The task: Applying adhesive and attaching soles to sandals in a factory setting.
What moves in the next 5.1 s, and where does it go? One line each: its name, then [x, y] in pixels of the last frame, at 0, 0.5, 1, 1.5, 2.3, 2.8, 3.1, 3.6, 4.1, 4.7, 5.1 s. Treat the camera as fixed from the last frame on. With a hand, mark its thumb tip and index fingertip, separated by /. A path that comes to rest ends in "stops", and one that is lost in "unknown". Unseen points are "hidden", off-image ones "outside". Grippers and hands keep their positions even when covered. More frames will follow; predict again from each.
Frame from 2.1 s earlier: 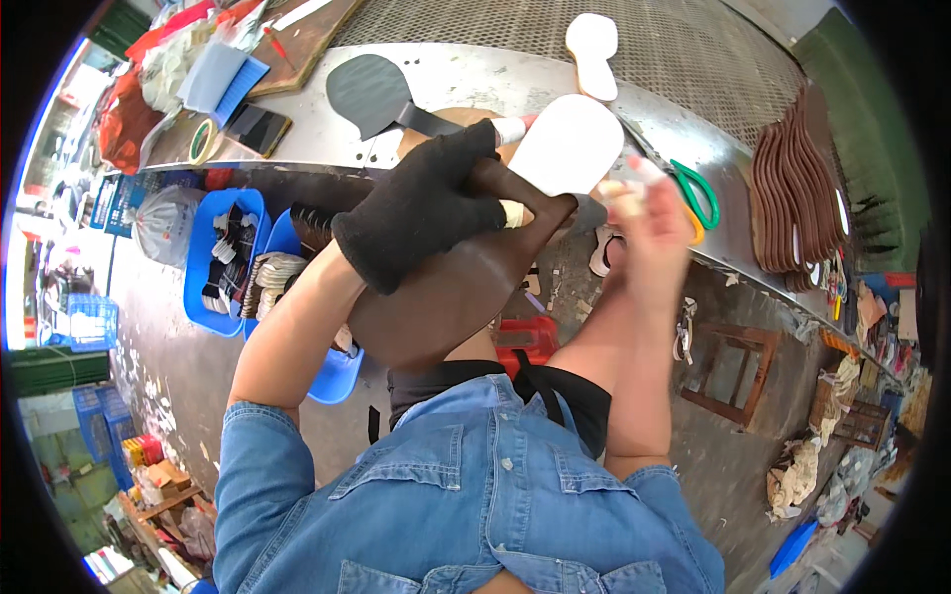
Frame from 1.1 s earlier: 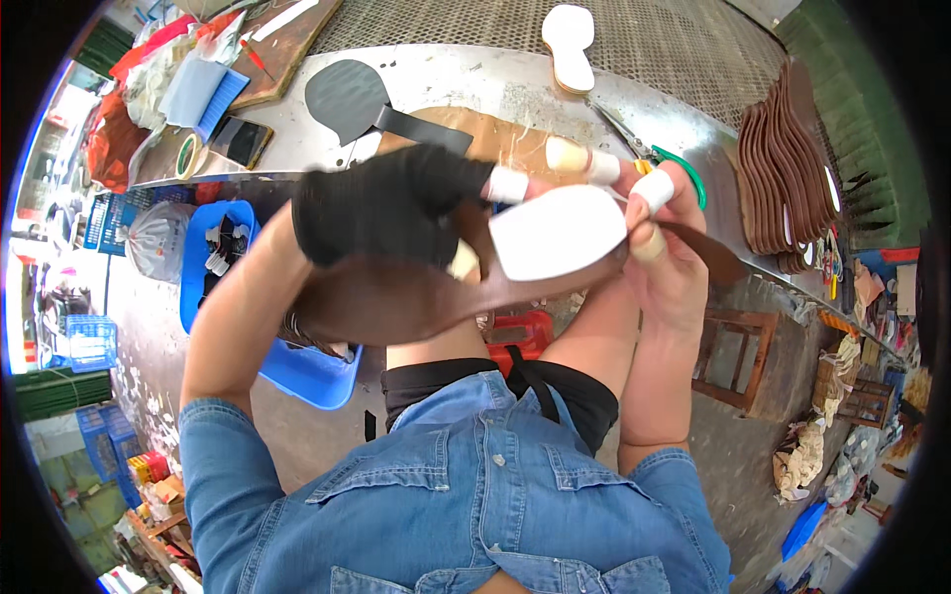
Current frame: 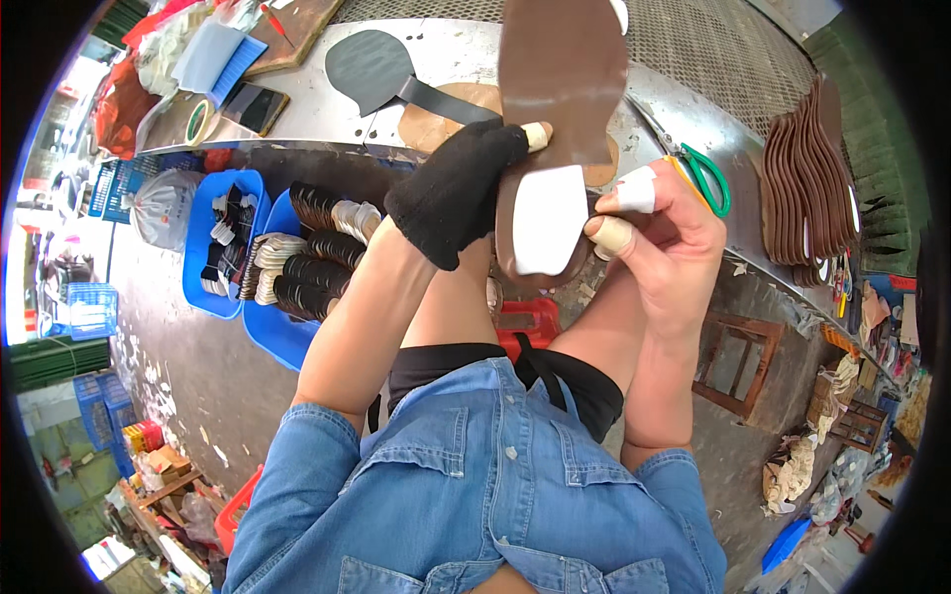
brown leather-covered insole: [556, 134] [592, 154] [572, 130] [585, 132] [519, 102] [506, 103] [497, 96] [511, 104] [529, 106] [480, 93] [420, 155]
left hand: [543, 129]/[561, 141] [589, 161]/[586, 177] [561, 145]/[562, 152] [565, 169]/[573, 147] [527, 131]/[509, 94] [511, 130]/[508, 102] [507, 128]/[493, 102] [517, 122]/[509, 103] [534, 127]/[518, 100] [540, 164]/[535, 132] [543, 209]/[534, 144]
right hand: [588, 227]/[603, 206] [599, 171]/[619, 167] [611, 253]/[627, 239] [567, 219]/[618, 151] [554, 216]/[583, 212] [574, 207]/[577, 220] [539, 228]/[582, 217] [553, 226]/[579, 222] [552, 173]/[555, 191] [567, 209]/[574, 219] [605, 182]/[585, 191]

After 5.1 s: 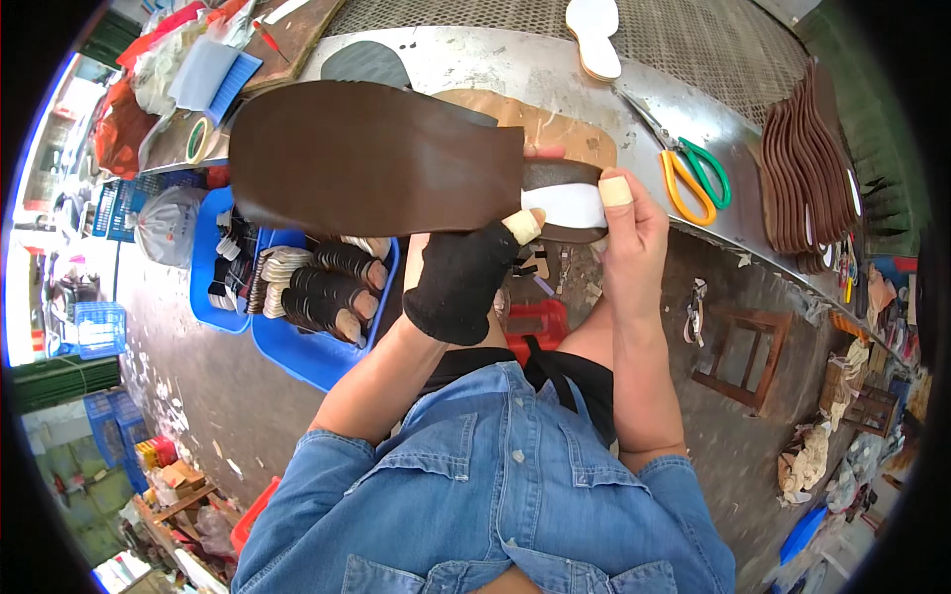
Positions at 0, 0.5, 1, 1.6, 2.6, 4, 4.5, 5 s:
brown leather-covered insole: [416, 166] [418, 183] [389, 184] [351, 210] [385, 219] [483, 153] [536, 178] [550, 163]
green and yellow scissors: [672, 148] [672, 148] [672, 151] [597, 297] [586, 313] [682, 175] stops
left hand: [539, 213]/[528, 149] [522, 207]/[498, 144] [475, 224]/[456, 144] [455, 247]/[427, 174] [448, 283]/[455, 216] [480, 171]/[494, 148] [546, 219]/[550, 186] [541, 215]/[545, 190]
right hand: [600, 182]/[581, 192] [613, 202]/[579, 196] [695, 193]/[712, 169] [603, 328]/[621, 296] [586, 345]/[615, 309] [610, 240]/[622, 192] [573, 188]/[568, 197] [580, 255]/[566, 223]

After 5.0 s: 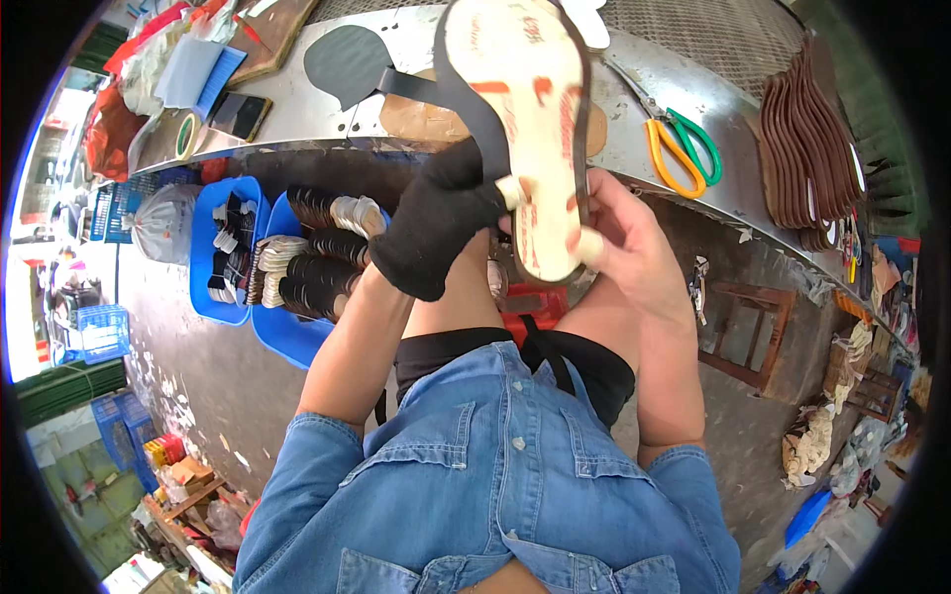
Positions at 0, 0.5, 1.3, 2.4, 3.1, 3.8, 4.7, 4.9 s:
brown leather-covered insole: [532, 131] [583, 156] [596, 153] [601, 162] [584, 145] [521, 122] [554, 91] [565, 95]
left hand: [524, 185]/[530, 159] [547, 232]/[558, 192] [558, 163]/[541, 180] [577, 246]/[569, 191] [557, 262]/[553, 154] [508, 221]/[508, 120] [528, 223]/[523, 109] [523, 219]/[521, 113]
right hand: [567, 225]/[552, 192] [612, 163]/[590, 125] [625, 136]/[600, 100] [641, 136]/[595, 101] [621, 108]/[579, 101] [515, 194]/[511, 184] [555, 176]/[543, 171] [546, 175]/[532, 175]

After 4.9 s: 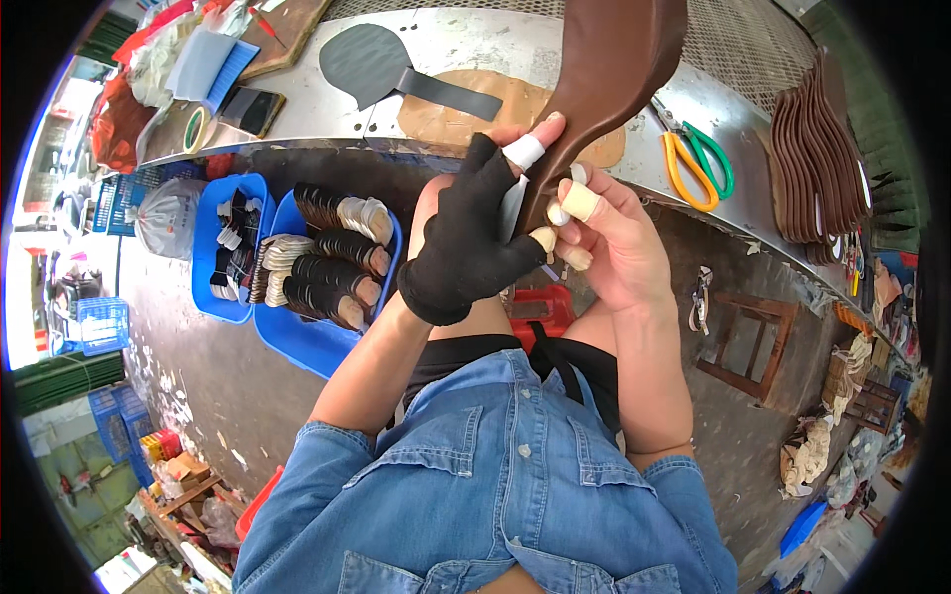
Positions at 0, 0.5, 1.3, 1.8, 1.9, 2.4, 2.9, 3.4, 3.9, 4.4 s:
brown leather-covered insole: [594, 107] [514, 125] [529, 156] [593, 153] [607, 156] [585, 148] [587, 160] [605, 176] [620, 173] [689, 87]
left hand: [547, 229]/[551, 123] [496, 121]/[506, 113] [528, 155]/[567, 159] [571, 199]/[572, 194] [568, 207]/[566, 194] [519, 86]/[536, 122] [535, 114]/[554, 111] [569, 160]/[570, 184] [581, 228]/[573, 216] [581, 116]/[591, 107]
right hand: [573, 186]/[558, 185] [531, 210]/[537, 213] [526, 184]/[531, 144] [621, 128]/[608, 105] [633, 123]/[612, 106] [579, 167]/[581, 135] [655, 134]/[611, 121] [670, 123]/[626, 122] [677, 115]/[642, 104] [724, 198]/[703, 161]

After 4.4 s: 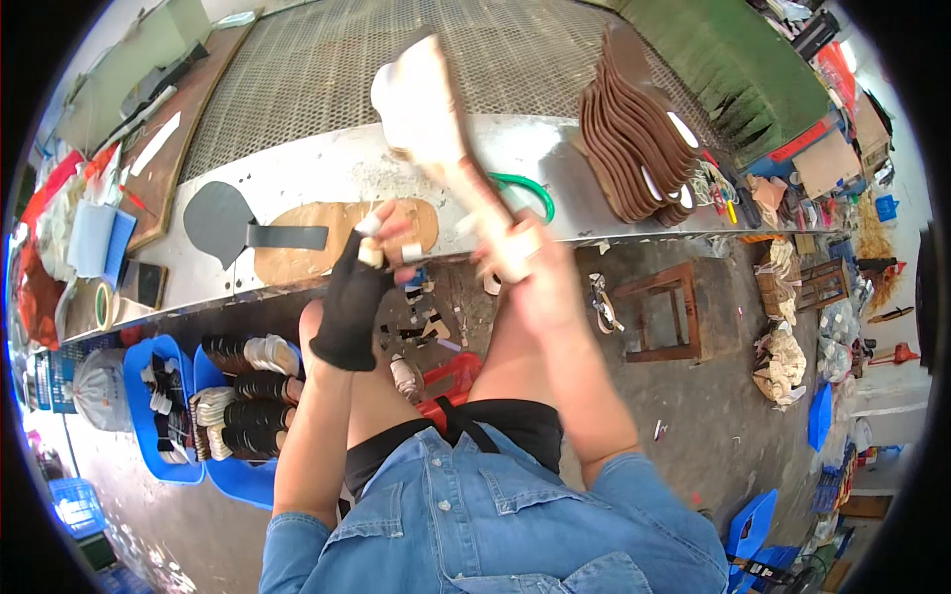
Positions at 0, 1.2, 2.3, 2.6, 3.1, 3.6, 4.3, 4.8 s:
brown leather cover with grey back: [235, 227] [255, 251] [353, 306] [375, 307] [361, 253] [343, 220] [324, 213] [308, 243]
white insole with printed underside: [371, 105] [371, 105] [436, 135] [516, 177] [524, 202] [416, 291] [379, 296] [363, 227]
left hand: [367, 232]/[387, 210] [252, 303]/[303, 282] [320, 311]/[330, 291] [334, 310]/[351, 287] [293, 260]/[313, 239] [284, 251]/[316, 231] [286, 271]/[318, 259] [327, 293]/[333, 252]
right hand: [515, 236]/[492, 211] [306, 267]/[315, 263] [471, 87]/[418, 86] [542, 144]/[498, 128] [553, 167]/[518, 164] [430, 321]/[428, 260] [401, 314]/[398, 273] [413, 286]/[397, 273]

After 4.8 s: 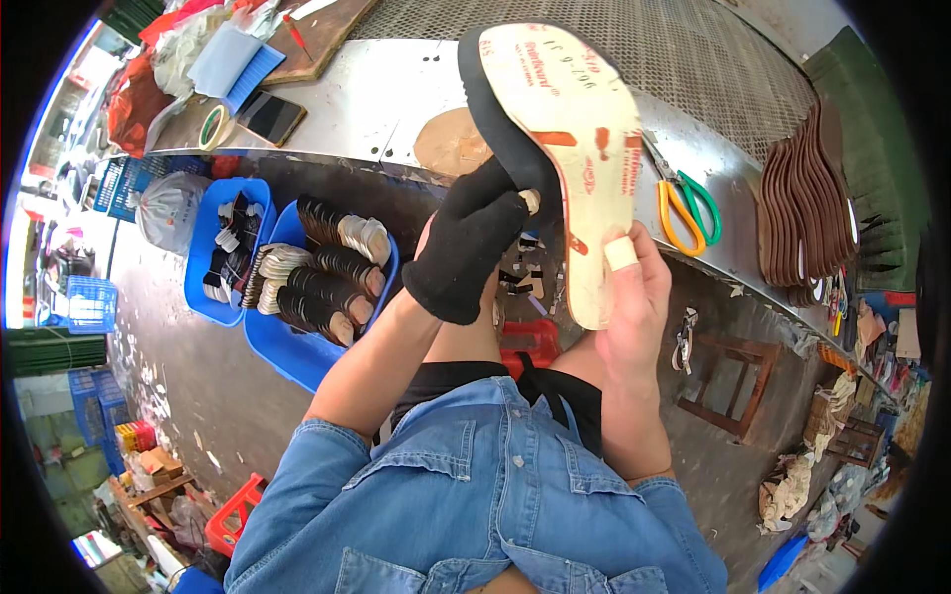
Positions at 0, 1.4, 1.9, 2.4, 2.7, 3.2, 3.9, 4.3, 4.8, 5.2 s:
brown leather cover with grey back: [513, 146] [484, 160] [440, 166] [456, 155] [488, 173] [482, 165] [626, 225] [535, 230] [525, 240] [532, 224]
white insole with printed underside: [582, 160] [571, 185] [538, 149] [539, 175] [572, 193] [555, 180] [594, 215] [560, 101] [553, 107] [540, 100]
left hand: [529, 204]/[548, 168] [555, 224]/[560, 186] [570, 195]/[543, 144] [540, 205]/[539, 167] [569, 250]/[563, 188] [553, 227]/[549, 184] [521, 222]/[557, 178] [515, 208]/[527, 182] [527, 215]/[516, 197] [527, 199]/[521, 186]
right hand: [616, 242]/[598, 221] [610, 236]/[605, 191] [600, 199]/[615, 175] [569, 241]/[585, 224] [636, 153]/[598, 171] [592, 204]/[597, 182] [624, 204]/[591, 199] [539, 222]/[562, 197] [567, 191]/[583, 223] [557, 222]/[566, 209]

